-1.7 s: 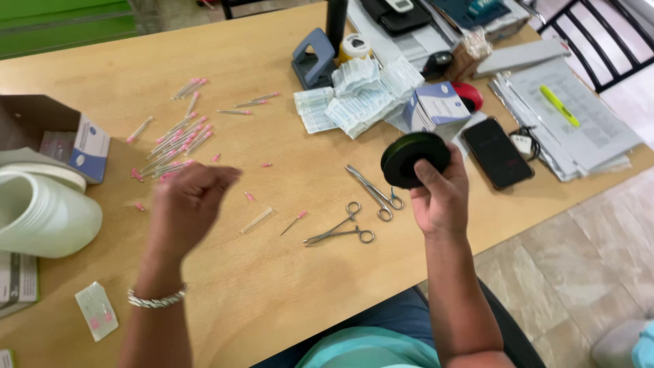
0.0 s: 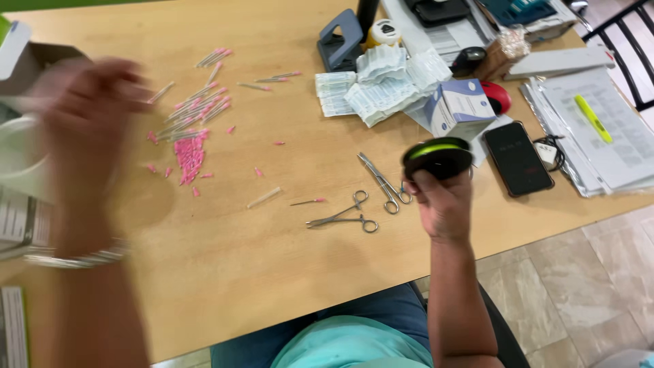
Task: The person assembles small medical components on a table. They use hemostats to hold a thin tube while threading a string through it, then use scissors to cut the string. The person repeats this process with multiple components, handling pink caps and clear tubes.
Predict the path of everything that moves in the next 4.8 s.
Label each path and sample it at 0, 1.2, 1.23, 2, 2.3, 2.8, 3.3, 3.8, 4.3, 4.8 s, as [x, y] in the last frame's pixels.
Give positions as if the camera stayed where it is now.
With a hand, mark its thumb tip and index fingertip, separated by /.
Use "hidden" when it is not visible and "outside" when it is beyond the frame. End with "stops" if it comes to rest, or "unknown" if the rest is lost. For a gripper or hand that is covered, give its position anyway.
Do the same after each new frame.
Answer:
spool of green fishing line: [437, 159] [450, 170] stops
steel scissors: [383, 183] [383, 183] [383, 183] [375, 187] [350, 179] [339, 172] [384, 186] stops
needle with pink hub: [308, 202] [308, 202] [308, 202] [308, 202] [308, 202] [308, 202] [308, 202] [308, 202] [308, 202] [273, 188]
left hand: [138, 95]/[135, 74] [323, 158]/[322, 157] [323, 158]/[323, 157] [326, 159]/[325, 157] [325, 156]/[324, 155] [318, 154]/[318, 154] [319, 135]/[318, 130] [338, 182]/[340, 176] [309, 185]/[309, 179] [302, 195]/[307, 188]
right hand: [415, 174]/[430, 151] [381, 174]/[388, 166] [386, 184]/[393, 176] [367, 209]/[375, 208] [351, 182]/[354, 201] [336, 187]/[348, 196] [389, 217]/[400, 195] [353, 190]/[353, 174] [423, 163]/[420, 165] [414, 161]/[414, 165]

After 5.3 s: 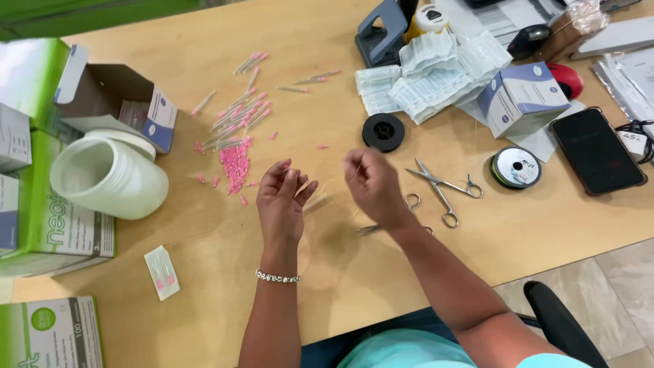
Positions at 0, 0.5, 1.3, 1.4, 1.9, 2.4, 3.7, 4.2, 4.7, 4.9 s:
needle with pink hub: [293, 174] [301, 173] [310, 177] [310, 177] [313, 177] [316, 178] [310, 185] [351, 198] [345, 201] [349, 207]
length of thin yellowish line: hidden [326, 179] [329, 215] [329, 214] hidden hidden hidden [353, 192] [341, 159] [354, 226]
left hand: [296, 170]/[292, 160] [291, 169]/[285, 165] [298, 170]/[292, 170] [298, 169]/[292, 170] [301, 172]/[292, 171] [303, 170]/[296, 171] [299, 172]/[288, 167] [355, 196]/[350, 184] [343, 190]/[340, 180] [348, 193]/[344, 183]
right hand: [350, 159]/[352, 159] [342, 181]/[340, 177] [343, 187]/[343, 187] [344, 188]/[343, 187] [338, 190]/[339, 188] [333, 194]/[340, 191] [331, 195]/[340, 191] [342, 177]/[340, 171] [414, 128]/[411, 118] [343, 179]/[343, 169]

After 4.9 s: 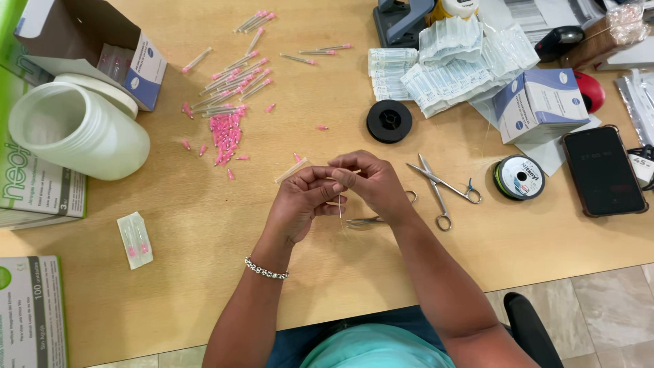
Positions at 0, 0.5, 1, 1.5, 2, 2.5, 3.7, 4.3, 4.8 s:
length of thin yellowish line: [342, 221] [356, 239] [357, 241] [347, 232] [344, 219] [338, 174] [343, 172] [345, 168] [342, 177]
right hand: [337, 170]/[338, 159] [345, 166]/[346, 162] [347, 162]/[348, 160] [356, 156]/[357, 158] [346, 164]/[347, 160] [342, 168]/[342, 160] [349, 161]/[352, 165] [350, 158]/[351, 161] [345, 165]/[345, 162]

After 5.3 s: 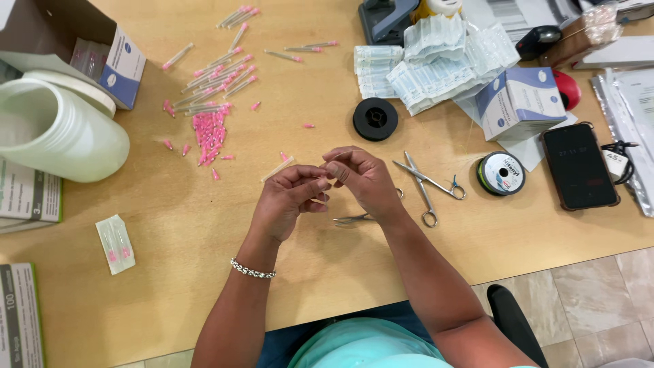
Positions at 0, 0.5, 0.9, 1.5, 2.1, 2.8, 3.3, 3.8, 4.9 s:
steel hemostat forceps: [358, 218] [358, 218] [358, 218] [364, 220] [361, 228] [374, 214] [395, 221] [398, 181] [400, 178]
needle with pink hub: [321, 196] [251, 159] [193, 128] [296, 158] [304, 155] [312, 152] [312, 154] [347, 188] [339, 203]
length of thin yellowish line: hidden hidden hidden [321, 138] [319, 139] hidden hidden [350, 172] [359, 229]
left hand: [323, 180]/[322, 171] [144, 107]/[132, 95] [172, 119]/[166, 124] [272, 158]/[266, 154] [284, 163]/[277, 159] [293, 161]/[285, 160] [293, 163]/[287, 160] [327, 189]/[320, 184] [321, 203]/[316, 194]
right hand: [329, 165]/[325, 160] [391, 221]/[375, 195] [489, 192]/[486, 156] [382, 223]/[383, 208] [395, 237]/[381, 218] [387, 247]/[392, 206] [408, 272]/[372, 217] [437, 241]/[369, 192] [459, 213]/[374, 196]

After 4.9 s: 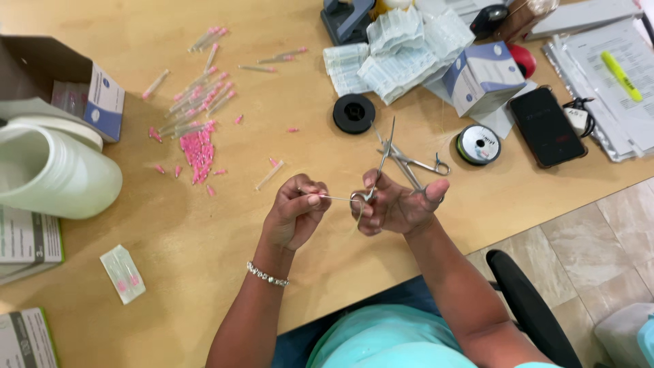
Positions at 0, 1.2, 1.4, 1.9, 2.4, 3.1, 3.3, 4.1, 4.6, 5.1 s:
steel hemostat forceps: [388, 162] [352, 143] [341, 142] [371, 134] [365, 141] [364, 142] [364, 140] [357, 144] [288, 194] [286, 182]
needle with pink hub: [335, 197] [292, 156] [292, 163] [312, 153] [306, 162] [306, 163] [305, 164] [304, 168] [269, 146] [281, 151]
length of thin yellowish line: [359, 219] [273, 137] [263, 142] [292, 159] [294, 152] [284, 144] [284, 143] [281, 158] [250, 144] [244, 149]
left hand: [319, 200]/[313, 193] [276, 166]/[270, 165] [285, 168]/[277, 167] [299, 177]/[280, 156] [287, 168]/[296, 165] [288, 171]/[294, 169] [286, 170]/[292, 168] [294, 172]/[296, 165] [251, 161]/[253, 158] [264, 162]/[265, 161]
right hand: [449, 185]/[368, 184] [308, 175]/[330, 163] [298, 164]/[321, 155] [324, 149]/[348, 148] [317, 157]/[343, 155] [313, 160]/[340, 157] [314, 159]/[340, 156] [312, 162]/[334, 156] [284, 235]/[290, 221] [290, 221]/[297, 213]

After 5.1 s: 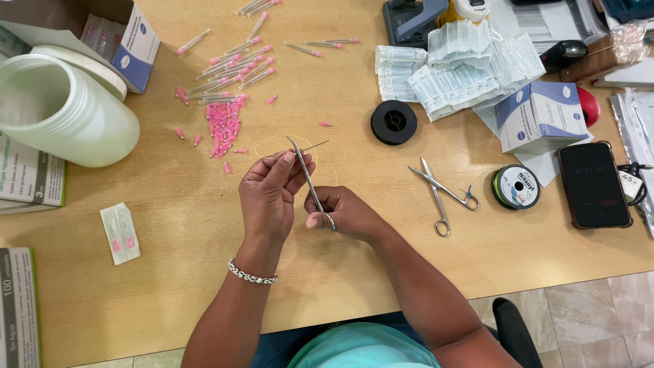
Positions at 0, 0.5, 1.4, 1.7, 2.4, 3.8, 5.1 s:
steel hemostat forceps: [311, 183] [310, 182] [312, 183] [312, 183] [312, 184] [312, 191] [336, 244]
needle with pink hub: [312, 147] [312, 146] [313, 148] [314, 147] [314, 148] [315, 154] [353, 168]
left hand: [292, 156]/[292, 154] [294, 156]/[294, 155] [294, 155]/[295, 155] [295, 155]/[296, 156] [288, 157]/[296, 157] [292, 159]/[298, 161] [327, 172]/[333, 175]
right hand: [303, 222]/[312, 215] [301, 218]/[311, 216] [298, 215]/[315, 216] [300, 218]/[315, 218] [299, 218]/[316, 219] [303, 226]/[313, 226] [340, 174]/[340, 172]

